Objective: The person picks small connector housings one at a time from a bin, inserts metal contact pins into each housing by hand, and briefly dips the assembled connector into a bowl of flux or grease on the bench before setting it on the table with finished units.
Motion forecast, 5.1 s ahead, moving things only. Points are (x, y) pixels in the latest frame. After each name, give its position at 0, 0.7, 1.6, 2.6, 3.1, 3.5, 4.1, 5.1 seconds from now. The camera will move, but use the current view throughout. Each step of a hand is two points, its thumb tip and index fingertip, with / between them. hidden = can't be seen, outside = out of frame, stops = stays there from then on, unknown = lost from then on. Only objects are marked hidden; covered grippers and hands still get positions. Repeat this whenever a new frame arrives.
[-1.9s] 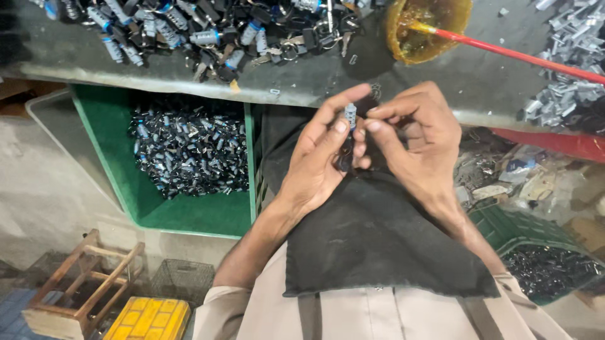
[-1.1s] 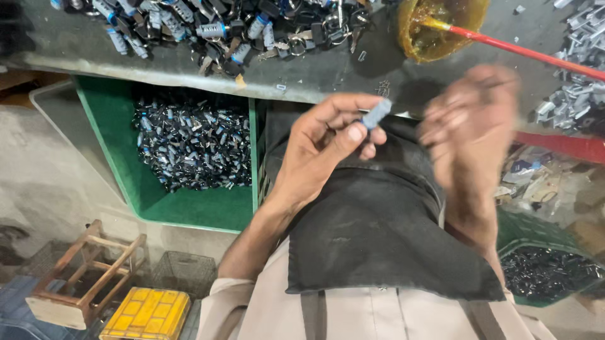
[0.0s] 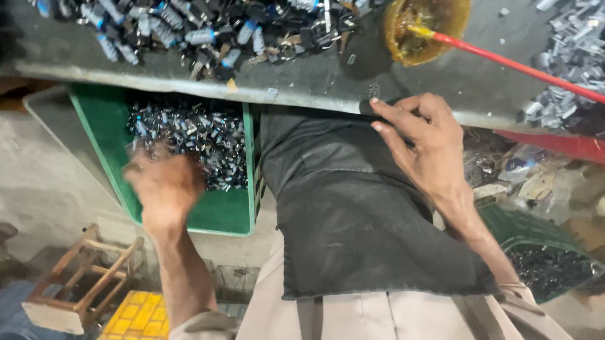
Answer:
red-handled grease brush: (510, 63) (510, 63) (510, 63) (510, 63) (510, 63) (510, 63) (510, 63) (528, 71)
grey and blue lock cylinder with keys: hidden hidden hidden (286, 37) (333, 129) (350, 126) (356, 125) (383, 89)
left hand: (206, 156)/(199, 151) (306, 139)/(305, 128) (355, 120)/(355, 120) (300, 47)/(282, 31) (330, 105)/(338, 79) (341, 121)/(353, 114) (346, 134)/(359, 117) (361, 96)/(374, 89)
right hand: (378, 127)/(377, 103) (363, 116)/(357, 92) (366, 126)/(375, 118) (406, 117)/(407, 129) (375, 136)/(384, 126) (359, 135)/(367, 126) (365, 135)/(379, 133) (538, 82)/(550, 70)

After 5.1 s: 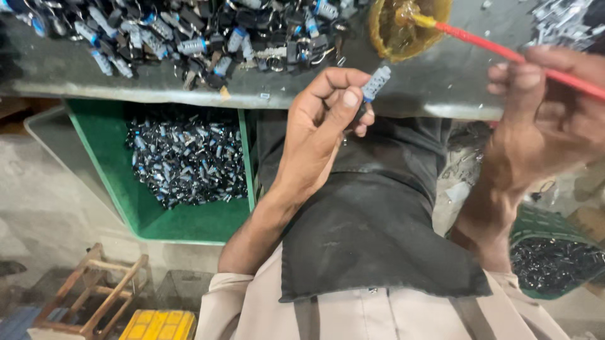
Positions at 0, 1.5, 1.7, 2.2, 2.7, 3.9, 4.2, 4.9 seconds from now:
red-handled grease brush: (513, 57) (501, 53) (501, 53) (501, 53) (505, 50) (494, 54) stops
grey and blue lock cylinder with keys: hidden hidden (302, 97) (349, 124) (364, 95) hidden hidden hidden
right hand: (527, 70)/(537, 57) (355, 120)/(351, 102) (364, 132)/(369, 123) (358, 134)/(368, 127) (498, 69)/(521, 43) (377, 119)/(374, 97) (366, 119)/(360, 97) (376, 121)/(383, 114)

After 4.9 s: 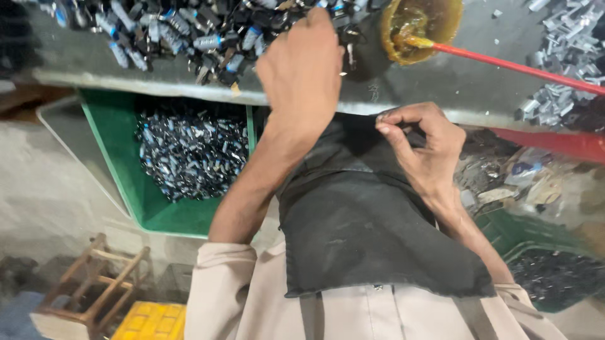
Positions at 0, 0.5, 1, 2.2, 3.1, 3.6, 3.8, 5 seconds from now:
red-handled grease brush: (510, 65) (510, 65) (510, 65) (510, 65) (527, 77) (505, 58) stops
grey and blue lock cylinder with keys: hidden (289, 118) (354, 123) (367, 129) (393, 65) (296, 159) hidden hidden
grey and blue lock cylinder with keys: hidden (309, 44) (309, 44) (309, 44) (309, 44) (309, 44) (309, 44) (355, 112)
left hand: (333, 49)/(315, 34) (282, 85)/(297, 120) (347, 126)/(361, 108) (358, 132)/(373, 119) (367, 79)/(384, 66) (282, 155)/(287, 141) (226, 139)/(216, 136) (351, 124)/(357, 102)
right hand: (382, 123)/(390, 117) (380, 114)/(387, 115) (375, 128)/(385, 122) (374, 137)/(390, 128) (570, 88)/(563, 75) (435, 105)/(438, 85) (387, 125)/(386, 103) (387, 127)/(398, 121)

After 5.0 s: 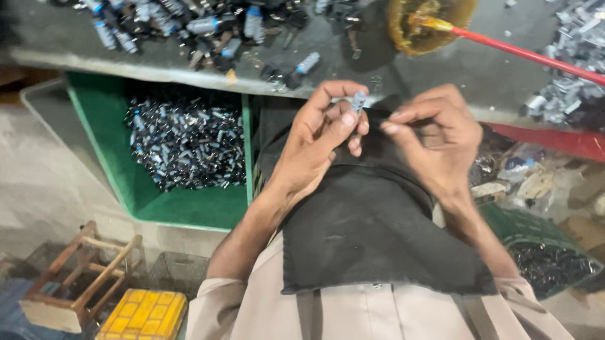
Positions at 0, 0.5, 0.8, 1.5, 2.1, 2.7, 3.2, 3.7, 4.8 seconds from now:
red-handled grease brush: (515, 51) (515, 51) (516, 51) (537, 45) (513, 45) (513, 45) (513, 45) (513, 45) (535, 34)
grey and blue lock cylinder with keys: (357, 104) (370, 118) (380, 94) (404, 67) hidden hidden hidden hidden hidden
grey and blue lock cylinder with keys: (305, 65) (305, 65) (305, 65) (305, 65) (305, 65) (337, 131) (355, 114) (367, 127) (402, 64)
left hand: (353, 116)/(360, 94) (362, 126)/(377, 112) (363, 107)/(368, 94) (372, 77)/(390, 77) (293, 100)/(282, 80) (333, 109)/(343, 136) (345, 121)/(358, 101) (356, 127)/(375, 117) (370, 81)/(388, 70)
right hand: (389, 121)/(400, 115) (377, 128)/(398, 110) (505, 81)/(535, 49) (546, 55)/(548, 41) (379, 116)/(383, 97) (390, 117)/(403, 117) (372, 124)/(381, 116) (380, 130)/(402, 111) (535, 49)/(538, 35)

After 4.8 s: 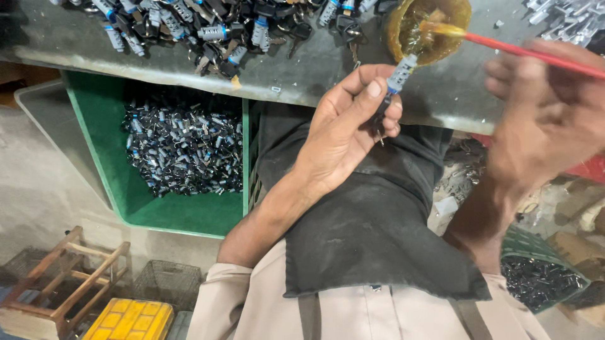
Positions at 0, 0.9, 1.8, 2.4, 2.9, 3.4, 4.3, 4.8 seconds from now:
red-handled grease brush: (522, 53) (516, 61) (516, 61) (516, 61) (532, 77) (509, 66) stops
grey and blue lock cylinder with keys: (327, 14) (335, 18) (364, 111) (375, 117) (390, 59) (325, 127) hidden hidden
grey and blue lock cylinder with keys: hidden hidden (335, 22) (335, 22) (335, 22) (335, 22) (301, 60) (349, 118)
left hand: (369, 92)/(386, 82) (333, 29)/(322, 8) (356, 121)/(367, 102) (361, 127)/(376, 110) (367, 70)/(386, 61) (316, 129)/(338, 112) (305, 75)/(288, 56) (345, 111)/(379, 102)
right hand: (522, 67)/(524, 55) (379, 124)/(384, 109) (377, 123)/(387, 117) (424, 123)/(456, 89) (567, 83)/(565, 78) (440, 103)/(443, 86) (395, 123)/(402, 124) (384, 123)/(397, 120)

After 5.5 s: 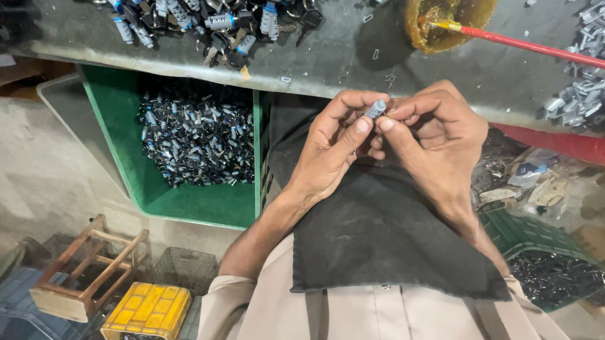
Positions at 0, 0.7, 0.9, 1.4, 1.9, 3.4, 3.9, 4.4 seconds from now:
red-handled grease brush: (522, 44) (552, 57) (558, 51) (546, 40) (535, 38) stops
grey and blue lock cylinder with keys: (374, 111) (391, 77) (405, 43) (405, 56) hidden hidden hidden hidden
grey and blue lock cylinder with keys: outside outside outside outside outside (362, 110) (371, 77) (359, 109)
left hand: (366, 124)/(379, 103) (373, 87)/(382, 76) (379, 58)/(398, 46) (376, 68)/(401, 55) (284, 107)/(274, 92) (378, 116)/(369, 114) (381, 80)/(366, 77) (382, 117)/(376, 118)
right hand: (387, 121)/(397, 115) (530, 66)/(545, 50) (571, 64)/(577, 51) (555, 55)/(549, 40) (390, 116)/(395, 92) (387, 123)/(398, 116) (394, 99)/(407, 97) (387, 122)/(397, 115)

